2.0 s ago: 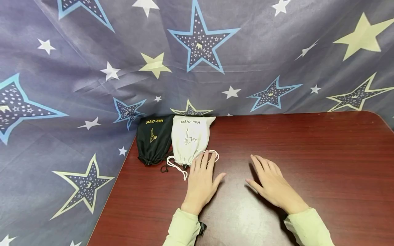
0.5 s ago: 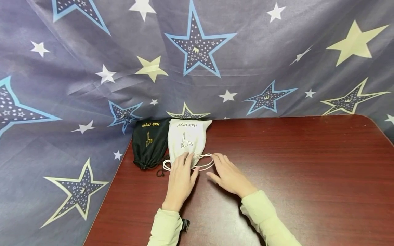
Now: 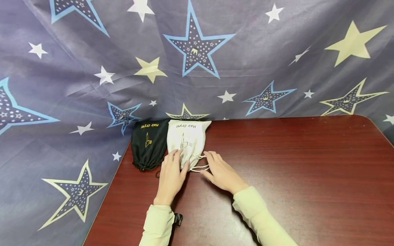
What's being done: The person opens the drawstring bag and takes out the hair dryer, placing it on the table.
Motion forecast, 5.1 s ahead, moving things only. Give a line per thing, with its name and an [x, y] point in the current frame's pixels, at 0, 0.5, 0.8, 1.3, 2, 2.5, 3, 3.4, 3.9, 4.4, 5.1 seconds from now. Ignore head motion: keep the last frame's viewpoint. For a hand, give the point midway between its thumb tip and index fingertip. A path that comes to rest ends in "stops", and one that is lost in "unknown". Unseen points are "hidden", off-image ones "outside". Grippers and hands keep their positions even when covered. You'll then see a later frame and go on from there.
white drawstring bag: [186, 143] [186, 143] [186, 143] [186, 142] [186, 142] [186, 143] [187, 143] [188, 143] [190, 143] [192, 144] [195, 144]
left hand: [181, 155] [179, 154] [180, 155] [180, 155] [181, 156] [181, 156] [182, 156] [183, 157] [186, 157] [189, 157] [192, 157]
right hand: [197, 161] [189, 158] [187, 158] [184, 159] [185, 158] [185, 159] [186, 159] [187, 160] [189, 160] [192, 160] [195, 161]

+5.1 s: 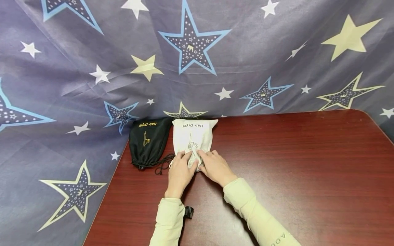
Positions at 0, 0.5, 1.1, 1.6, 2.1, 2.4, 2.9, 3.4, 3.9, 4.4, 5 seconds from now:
white drawstring bag: [193, 142] [194, 142] [198, 142] [201, 142] [205, 143] [207, 143] [211, 142] [217, 143] [222, 143] [228, 145] [233, 146]
left hand: [190, 155] [191, 155] [195, 156] [198, 156] [202, 156] [205, 157] [210, 157] [216, 158] [223, 159] [229, 161] [234, 162]
right hand: [193, 159] [195, 159] [198, 159] [202, 160] [206, 161] [209, 161] [214, 161] [221, 162] [228, 163] [235, 163] [240, 165]

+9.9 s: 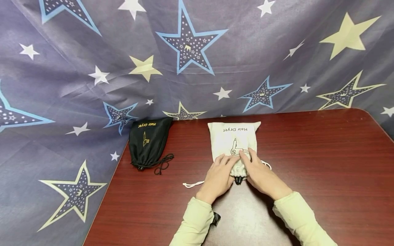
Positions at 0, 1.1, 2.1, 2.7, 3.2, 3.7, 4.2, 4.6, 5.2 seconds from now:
left hand: [230, 166] [228, 166] [226, 165] [226, 165] [224, 166] [223, 167] [222, 167] [225, 167] [222, 156]

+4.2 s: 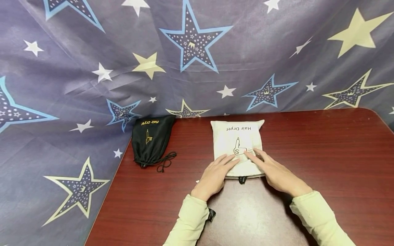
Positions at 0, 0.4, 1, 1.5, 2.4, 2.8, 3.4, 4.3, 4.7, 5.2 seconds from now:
white drawstring bag: [238, 147] [238, 148] [237, 148] [238, 148] [241, 148] [245, 149] [248, 151] [249, 154] [249, 154] [252, 154]
left hand: [225, 166] [228, 166] [225, 155] [228, 157] [237, 161] [241, 163] [244, 165] [228, 141] stops
right hand: [250, 160] [247, 166] [241, 155] [238, 154] [246, 156] [250, 156] [256, 155] [258, 155] stops

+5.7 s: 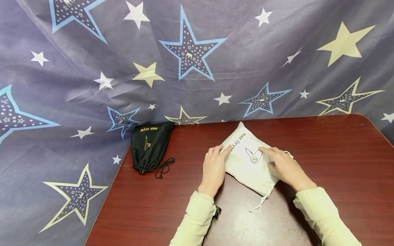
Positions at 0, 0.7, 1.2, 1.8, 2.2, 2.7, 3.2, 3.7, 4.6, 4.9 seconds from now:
black hair dryer with cord: hidden hidden hidden hidden hidden hidden [295, 157] [291, 155] stops
left hand: [223, 150] [224, 155] [227, 157] [230, 152] [231, 154] [227, 149] [223, 143] [223, 145] [222, 148] [222, 149]
right hand: [259, 155] [260, 152] [260, 151] [263, 151] [262, 149] [273, 146] [289, 155] [281, 153] [276, 150] [279, 150]

